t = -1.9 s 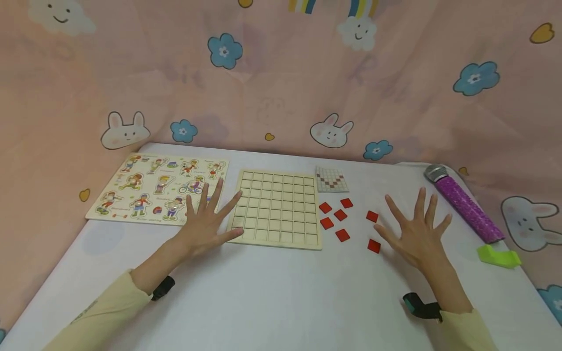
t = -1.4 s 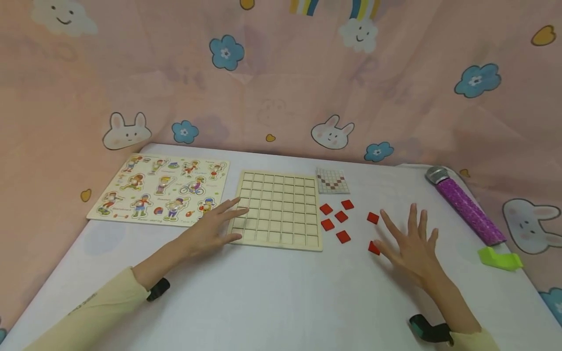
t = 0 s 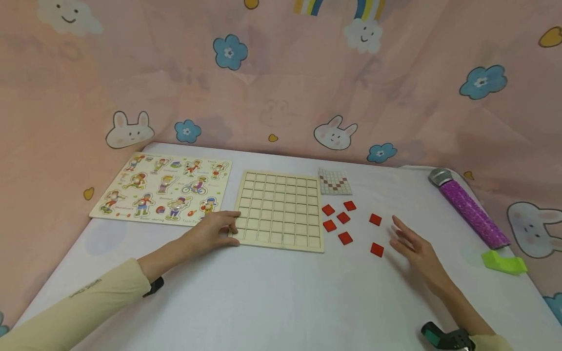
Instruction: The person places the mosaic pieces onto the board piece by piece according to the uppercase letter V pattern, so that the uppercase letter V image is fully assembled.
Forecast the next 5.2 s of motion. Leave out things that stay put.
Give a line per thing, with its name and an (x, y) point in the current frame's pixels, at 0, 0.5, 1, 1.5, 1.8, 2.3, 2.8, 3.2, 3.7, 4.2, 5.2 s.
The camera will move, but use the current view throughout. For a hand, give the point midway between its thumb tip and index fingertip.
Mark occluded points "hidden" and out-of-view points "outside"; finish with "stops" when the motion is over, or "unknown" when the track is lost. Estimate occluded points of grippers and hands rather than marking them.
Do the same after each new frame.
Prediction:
red square mosaic tile: (375, 219) (375, 219) (375, 219) (375, 220) (375, 220) (375, 219) (380, 217) (378, 217) (372, 218) (356, 224) (328, 224)
right hand: (398, 227) (395, 222) (390, 220) (388, 220) (387, 219) (385, 217) (392, 215) (391, 214) (386, 216) (369, 221) (341, 220)

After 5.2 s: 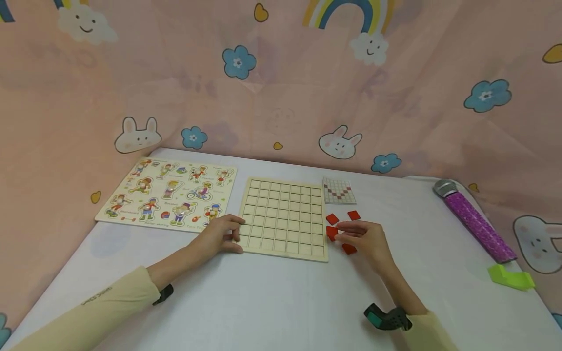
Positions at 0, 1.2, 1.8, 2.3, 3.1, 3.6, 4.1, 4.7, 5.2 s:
red square mosaic tile: (332, 232) (297, 233) (287, 233) (283, 233) stops
right hand: (345, 228) (310, 231) (299, 232) (294, 233) (294, 233) (294, 232) (305, 231) (361, 222) (372, 212)

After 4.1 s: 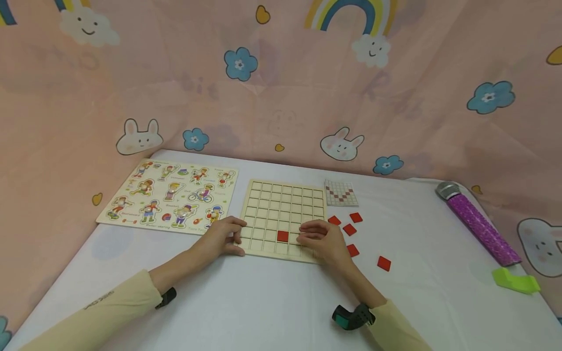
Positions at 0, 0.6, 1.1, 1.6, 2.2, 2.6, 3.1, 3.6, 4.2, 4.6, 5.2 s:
red square mosaic tile: (356, 217) (356, 217) (356, 217) (356, 217) (355, 217) (359, 219) (359, 218) (353, 224) (337, 227) (323, 226) (304, 220)
right hand: (307, 233) (363, 224) (374, 214) (368, 213) (367, 214) (371, 215) (373, 216) (367, 220) (351, 223) (337, 222) (318, 219)

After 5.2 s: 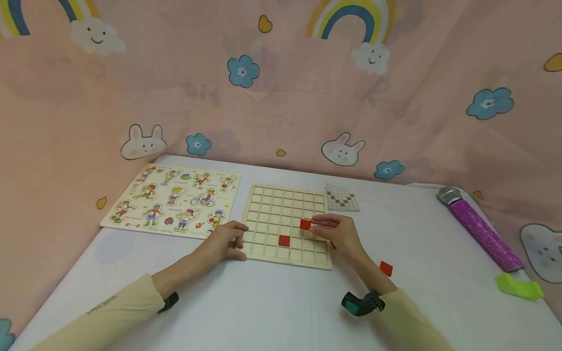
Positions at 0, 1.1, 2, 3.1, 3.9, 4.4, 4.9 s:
red square mosaic tile: (306, 224) (282, 228) (275, 228) stops
right hand: (319, 223) (295, 225) (288, 226) (294, 222) (376, 235) (395, 263) (398, 268)

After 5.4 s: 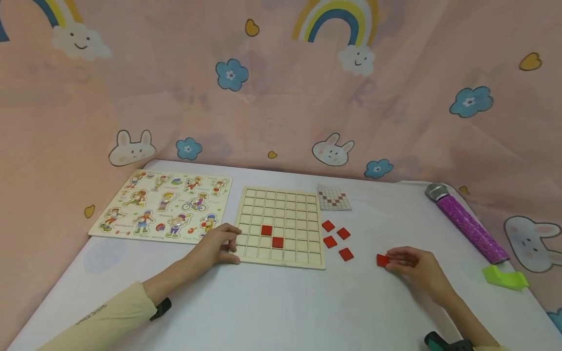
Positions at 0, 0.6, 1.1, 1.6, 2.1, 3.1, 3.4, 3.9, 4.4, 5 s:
red square mosaic tile: (383, 260) (378, 241) (357, 232) (340, 224) (324, 221) (286, 217) (275, 218) (266, 219) (259, 219) (256, 219)
right hand: (393, 258) (389, 237) (369, 228) (353, 221) (336, 217) (298, 214) (286, 214) (277, 215) (271, 215) (270, 215)

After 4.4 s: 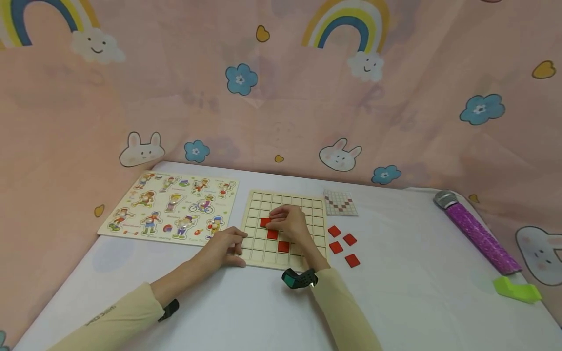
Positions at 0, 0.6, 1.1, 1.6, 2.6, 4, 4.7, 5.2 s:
red square mosaic tile: (350, 239) (350, 239) (350, 239) (350, 239) (350, 239) (352, 237) (328, 225) (307, 218)
right hand: (277, 219) (276, 219) (284, 217) (322, 220) (362, 237) (364, 235) (339, 224) (319, 215)

